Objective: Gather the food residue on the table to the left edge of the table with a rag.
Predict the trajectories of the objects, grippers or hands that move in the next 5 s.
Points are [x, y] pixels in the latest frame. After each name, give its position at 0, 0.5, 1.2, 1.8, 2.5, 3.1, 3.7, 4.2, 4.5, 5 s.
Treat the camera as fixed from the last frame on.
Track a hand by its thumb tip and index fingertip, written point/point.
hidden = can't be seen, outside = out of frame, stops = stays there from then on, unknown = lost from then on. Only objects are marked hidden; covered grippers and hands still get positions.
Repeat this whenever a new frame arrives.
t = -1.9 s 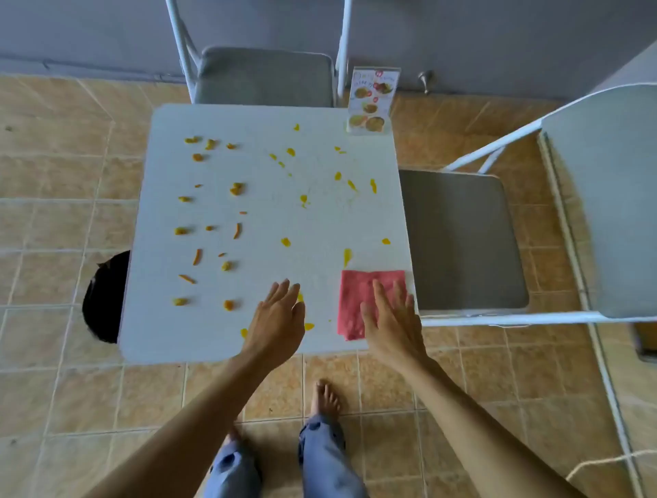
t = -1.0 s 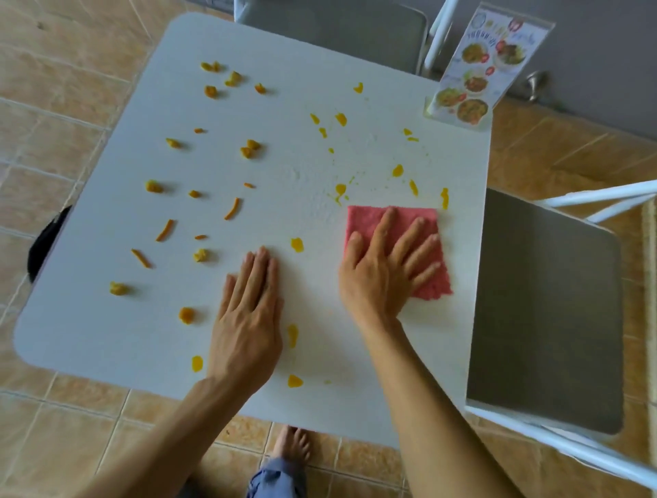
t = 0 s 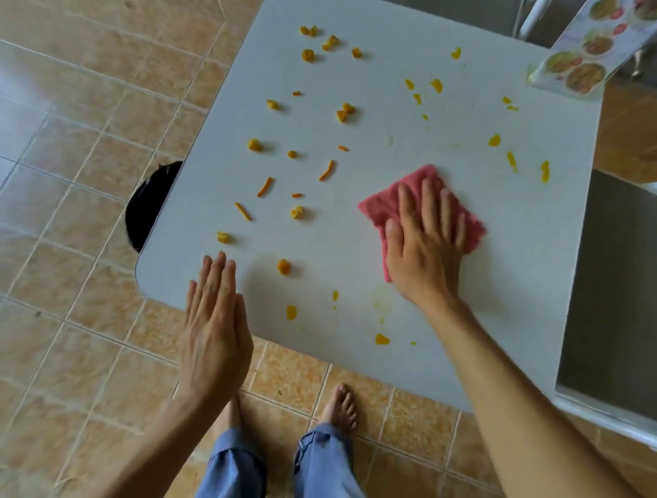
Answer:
pink rag: [421, 221] [434, 343] [325, 308] [276, 261] [276, 271] [370, 290] [549, 232] [536, 149] [490, 107] [420, 58]
left hand: [235, 296]/[225, 263] [242, 310]/[229, 273] [177, 289]/[168, 251] [159, 280]/[164, 242] [151, 292]/[154, 247] [294, 262]/[305, 223] [399, 202]/[393, 166] [399, 201]/[395, 166] [404, 199]/[397, 165] [402, 198]/[399, 161]
right hand: [394, 222]/[409, 190] [404, 326]/[443, 311] [298, 306]/[341, 285] [247, 250]/[291, 236] [255, 273]/[281, 241] [346, 304]/[352, 263] [529, 215]/[572, 208] [513, 133]/[542, 120] [463, 101]/[482, 78] [400, 64]/[393, 42]

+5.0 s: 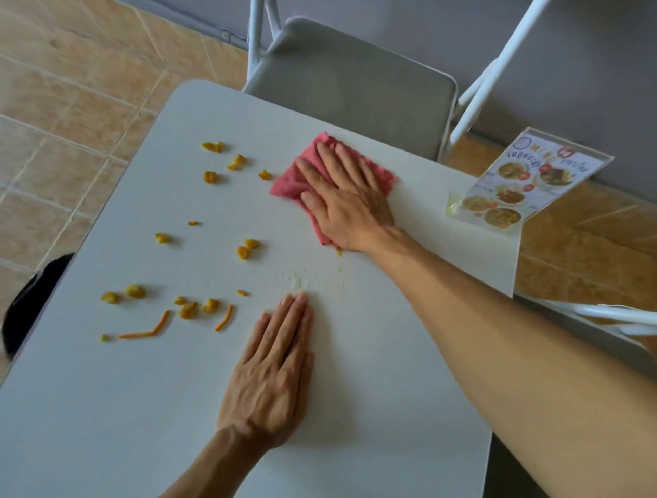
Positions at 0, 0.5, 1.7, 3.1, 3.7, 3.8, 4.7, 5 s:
pink rag: [333, 187] [364, 266] [327, 379] [299, 422] [223, 317] [218, 307] [99, 445] [116, 373]
yellow-orange food scraps: [187, 296] [187, 296] [187, 296] [187, 296] [178, 293] [168, 290] [150, 286] [150, 286]
left hand: [306, 356]/[306, 309] [298, 353]/[299, 309] [239, 382]/[231, 338] [177, 430]/[184, 379] [76, 393]/[62, 348] [76, 395]/[63, 349] outside [7, 443]/outside
right hand: [310, 195]/[307, 162] [333, 259]/[355, 231] [300, 396]/[301, 350] [260, 410]/[301, 381] [190, 298]/[238, 279] [185, 296]/[226, 269] [72, 451]/[98, 405] [86, 375]/[115, 331]

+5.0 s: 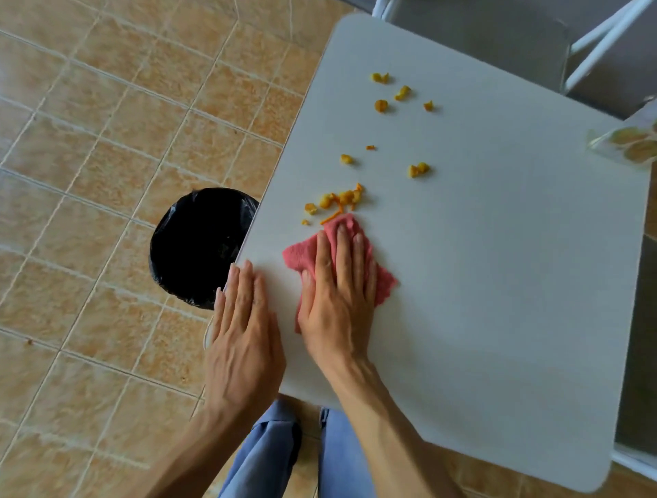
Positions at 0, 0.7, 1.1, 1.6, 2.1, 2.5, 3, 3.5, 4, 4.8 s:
pink rag: [337, 269] [492, 174] [543, 115] [506, 101] [431, 114] [381, 63] [421, 71] [467, 158] [385, 172] [416, 274]
yellow-orange food scraps: [341, 198] [341, 198] [341, 198] [341, 198] [360, 192] [358, 190] [358, 190] [364, 191] [337, 201] [337, 204]
left hand: [265, 316]/[250, 276] [402, 236]/[391, 200] [423, 231]/[405, 197] [419, 232]/[406, 197] [421, 232]/[406, 197] [419, 230]/[406, 194] [417, 227]/[402, 192] [417, 227]/[405, 193] [306, 283]/[285, 246] [298, 276]/[272, 241]
right hand: [313, 269]/[333, 235] [469, 168]/[493, 149] [518, 105]/[534, 86] [476, 97]/[485, 75] [414, 123]/[395, 101] [350, 75]/[343, 45] [404, 75]/[383, 58] [438, 154]/[449, 132] [355, 177]/[362, 145] [391, 261]/[423, 245]

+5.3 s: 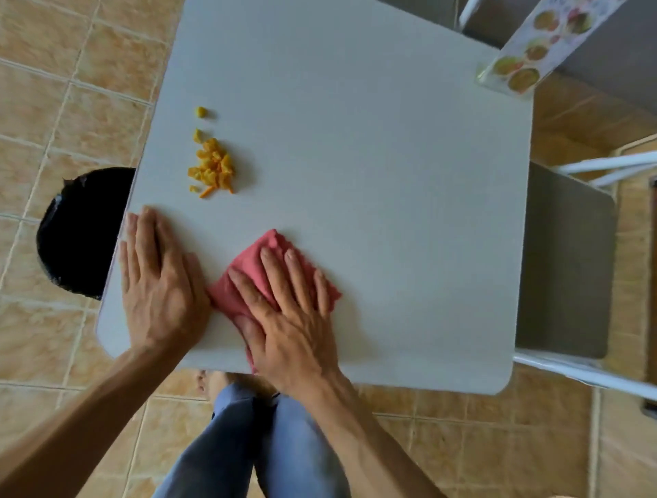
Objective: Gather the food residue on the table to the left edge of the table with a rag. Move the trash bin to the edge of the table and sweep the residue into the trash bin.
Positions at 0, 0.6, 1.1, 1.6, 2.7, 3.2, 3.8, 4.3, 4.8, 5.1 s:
pink rag: [272, 293] [486, 349] [427, 339] [340, 313] [270, 286] [270, 286] [270, 286] [270, 286] [270, 286] [261, 288]
trash bin with black liner: [84, 232] [84, 232] [84, 232] [84, 232] [84, 232] [84, 232] [98, 223] [53, 215] [10, 162] [62, 163]
left hand: [186, 255]/[152, 219] [355, 314]/[348, 273] [362, 315]/[354, 272] [186, 306]/[162, 264] outside [2, 274]/[12, 244] [52, 259]/[36, 233] outside outside outside
right hand: [241, 312]/[239, 268] [477, 340]/[502, 330] [401, 351]/[417, 309] [309, 333]/[317, 289] [33, 238]/[44, 201] [112, 229]/[133, 208] [152, 234]/[158, 205] [127, 229]/[126, 186] [108, 195]/[123, 161] [235, 266]/[267, 245]

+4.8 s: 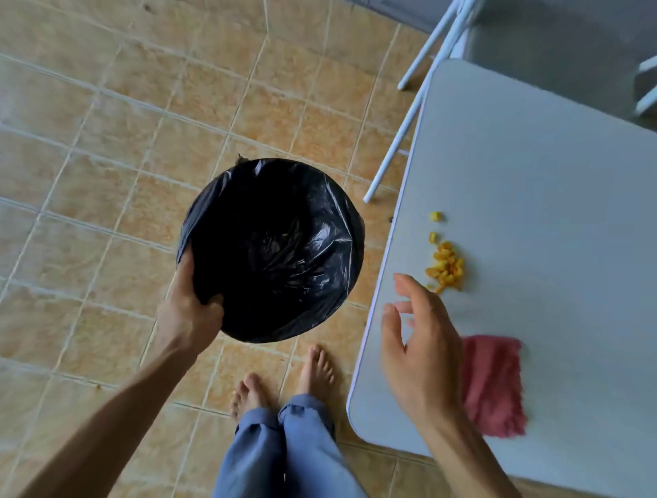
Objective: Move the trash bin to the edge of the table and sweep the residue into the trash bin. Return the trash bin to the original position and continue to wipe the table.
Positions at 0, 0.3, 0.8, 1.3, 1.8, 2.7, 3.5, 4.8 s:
pink rag: [490, 385] [478, 385] [527, 342] [494, 275] [407, 259] [467, 272] [477, 275] [500, 207]
trash bin with black liner: [271, 249] [307, 250] [333, 268] [347, 268] [355, 258] [344, 261] [268, 268] [294, 259]
yellow-orange food scraps: [447, 266] [447, 266] [447, 266] [438, 265] [278, 258] stops
left hand: [217, 299]/[207, 235] [258, 297]/[247, 236] [286, 303]/[288, 240] [305, 302]/[303, 240] [317, 296]/[310, 234] [298, 295]/[287, 238] [220, 302]/[209, 256] [411, 274]/[419, 226]
right hand: [393, 307]/[399, 273] [474, 370]/[490, 345] [520, 316]/[551, 300] [487, 249]/[502, 224] [393, 241]/[398, 212] [448, 258]/[461, 229] [332, 267]/[321, 239] [480, 194]/[483, 166]

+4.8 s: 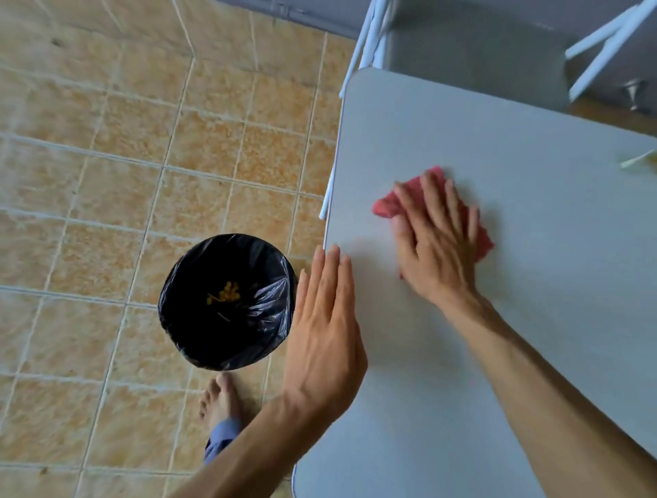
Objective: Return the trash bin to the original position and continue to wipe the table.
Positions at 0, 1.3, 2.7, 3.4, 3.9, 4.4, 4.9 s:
pink rag: [431, 221] [427, 138] [391, 345] [384, 304] [438, 307] [475, 389] [426, 371]
left hand: [338, 318]/[338, 263] [371, 316]/[356, 276] [359, 420]/[333, 380] [357, 426]/[335, 380] [354, 420]/[330, 378] [355, 419]/[330, 378] [356, 423]/[332, 384]
right hand: [401, 215]/[402, 183] [410, 132]/[412, 104] [391, 375]/[370, 341] [371, 339]/[358, 296] [436, 330]/[439, 289] [471, 408]/[498, 377] [416, 398]/[426, 354]

